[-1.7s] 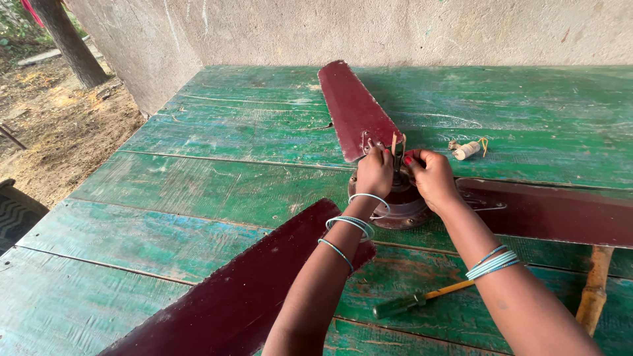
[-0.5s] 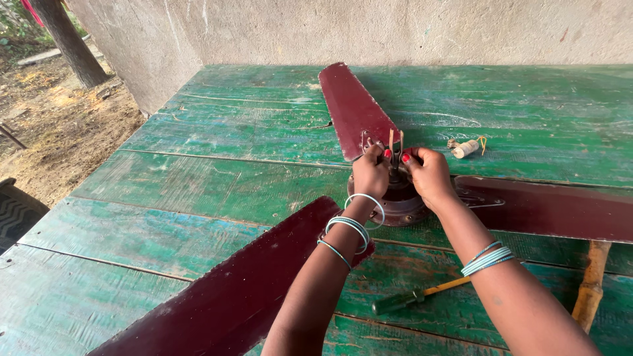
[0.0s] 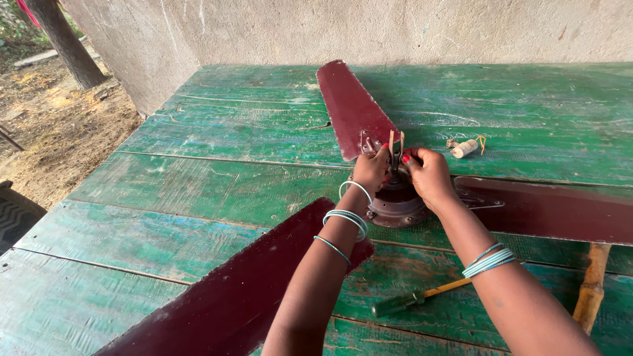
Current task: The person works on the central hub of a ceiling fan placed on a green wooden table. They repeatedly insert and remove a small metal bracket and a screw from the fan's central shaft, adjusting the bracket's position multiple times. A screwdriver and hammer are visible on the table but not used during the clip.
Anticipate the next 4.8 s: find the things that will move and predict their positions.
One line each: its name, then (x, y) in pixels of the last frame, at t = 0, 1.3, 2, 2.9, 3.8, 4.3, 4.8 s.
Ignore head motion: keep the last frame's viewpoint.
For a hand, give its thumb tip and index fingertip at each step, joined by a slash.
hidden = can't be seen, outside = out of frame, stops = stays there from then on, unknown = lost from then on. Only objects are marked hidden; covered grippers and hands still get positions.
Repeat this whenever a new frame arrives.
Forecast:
small metal bracket plate with holes: (391, 142) (387, 141) hidden (379, 147) (378, 145) (378, 144) (384, 144)
left hand: (385, 147)/(387, 166) (383, 147)/(381, 158) (389, 141)/(385, 154) (387, 153)/(385, 155) (383, 140)/(388, 153) (385, 145)/(387, 158) (384, 146)/(388, 162)

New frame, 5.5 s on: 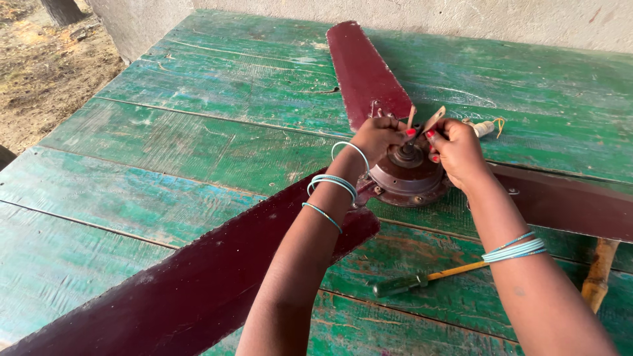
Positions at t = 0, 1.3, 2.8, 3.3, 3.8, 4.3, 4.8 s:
small metal bracket plate with holes: (410, 119) (411, 115) (416, 119) (404, 116) (411, 117) (414, 117) (396, 117)
small metal bracket plate with holes: (433, 120) (417, 112) (424, 114) (436, 115) (431, 114) (425, 114) (419, 119)
small metal bolt: hidden hidden (441, 111) hidden hidden hidden (428, 132)
left hand: (408, 134)/(409, 131) (427, 125)/(413, 128) (423, 135)/(415, 127) (416, 132)/(418, 119) (420, 137)/(424, 123) (417, 139)/(413, 123) (406, 139)/(399, 130)
right hand: (428, 133)/(424, 130) (447, 127)/(440, 120) (429, 122)/(419, 105) (431, 122)/(426, 113) (427, 123)/(423, 114) (444, 120)/(434, 115) (435, 130)/(436, 127)

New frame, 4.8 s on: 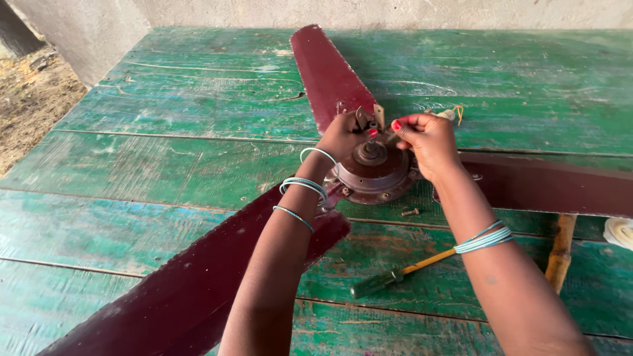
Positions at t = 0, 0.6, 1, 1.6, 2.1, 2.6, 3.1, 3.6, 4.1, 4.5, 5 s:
small metal bracket plate with holes: (358, 118) (359, 115) (360, 116) (368, 113) (368, 114) (370, 116) (371, 119) (358, 127) (369, 136) (367, 138) (352, 126)
small metal bracket plate with holes: (380, 117) (379, 116) (377, 116) (377, 113) (377, 114) (379, 116) (387, 118) (383, 140) (381, 134) (379, 134) (384, 128)
left hand: (370, 137)/(363, 130) (373, 133)/(358, 128) (372, 134)/(354, 130) (375, 129)/(377, 116) (375, 132)/(377, 113) (377, 134)/(377, 118) (382, 135)/(383, 117) (373, 142)/(371, 120) (387, 154)/(368, 150) (379, 151)/(372, 142) (385, 125)/(369, 130)
right hand: (395, 126)/(396, 123) (397, 129)/(394, 124) (395, 129)/(391, 124) (394, 127)/(388, 122) (388, 125)/(389, 115) (390, 127)/(388, 123) (392, 126)/(392, 121) (391, 125)/(390, 121) (390, 127)/(386, 121) (390, 129)/(387, 116) (383, 140)/(381, 125)

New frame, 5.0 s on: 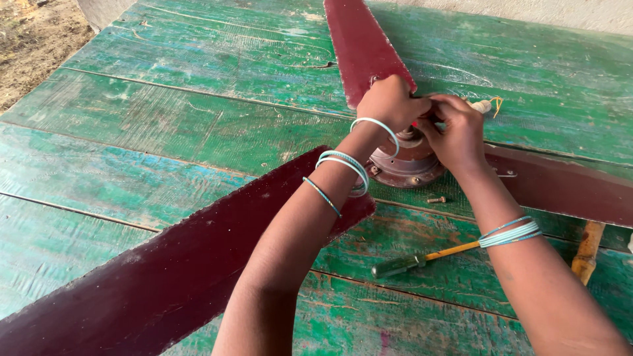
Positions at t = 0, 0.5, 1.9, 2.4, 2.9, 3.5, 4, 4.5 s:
small metal bracket plate with holes: (389, 101) (375, 89) (374, 143) (406, 187) (437, 229) (429, 226) stops
left hand: (425, 104)/(405, 108) (379, 78)/(389, 93) (381, 135)/(399, 123) (428, 212)/(422, 207) (428, 233)/(426, 210) (436, 185)/(440, 186) (383, 90)/(389, 91) (402, 112)/(405, 99)

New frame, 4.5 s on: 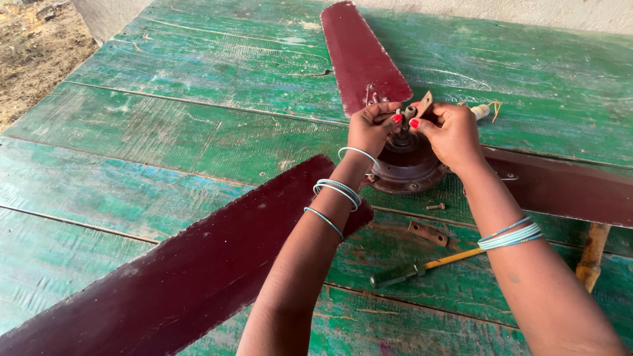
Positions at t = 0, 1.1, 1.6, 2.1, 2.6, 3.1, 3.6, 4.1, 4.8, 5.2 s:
small metal bracket plate with holes: (427, 233) (427, 233) (427, 233) (427, 233) (435, 240) (424, 225) (400, 134) (390, 99) (398, 99) (405, 98)
left hand: (398, 119)/(401, 105) (398, 117)/(397, 107) (392, 124)/(399, 107) (365, 106)/(378, 108) (425, 239)/(427, 229) (424, 237)/(413, 224) (388, 138)/(405, 130) (388, 109)/(391, 102) (395, 110)/(401, 102) (404, 110)/(401, 102)

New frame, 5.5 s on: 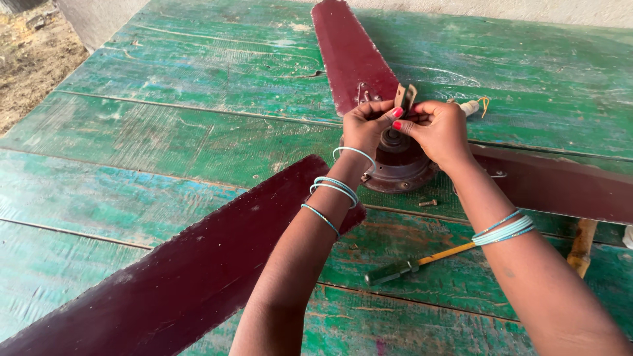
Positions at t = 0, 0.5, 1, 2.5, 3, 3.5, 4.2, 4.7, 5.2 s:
small metal bracket plate with holes: (399, 99) (402, 99) (397, 100) (396, 100) (398, 99) (396, 100) (383, 111) (391, 108) (399, 97)
left hand: (397, 111)/(394, 104) (388, 104)/(392, 103) (375, 113)/(382, 113) (388, 116)/(386, 107) (389, 114)/(389, 115) (387, 118)/(388, 109) (384, 121)/(392, 108) (388, 104)/(386, 111) (391, 116)/(392, 106)
right hand: (396, 125)/(402, 116) (397, 118)/(406, 116) (397, 116)/(406, 114) (397, 116)/(406, 115) (398, 116)/(408, 116) (399, 117)/(406, 117) (406, 119)/(405, 115) stops

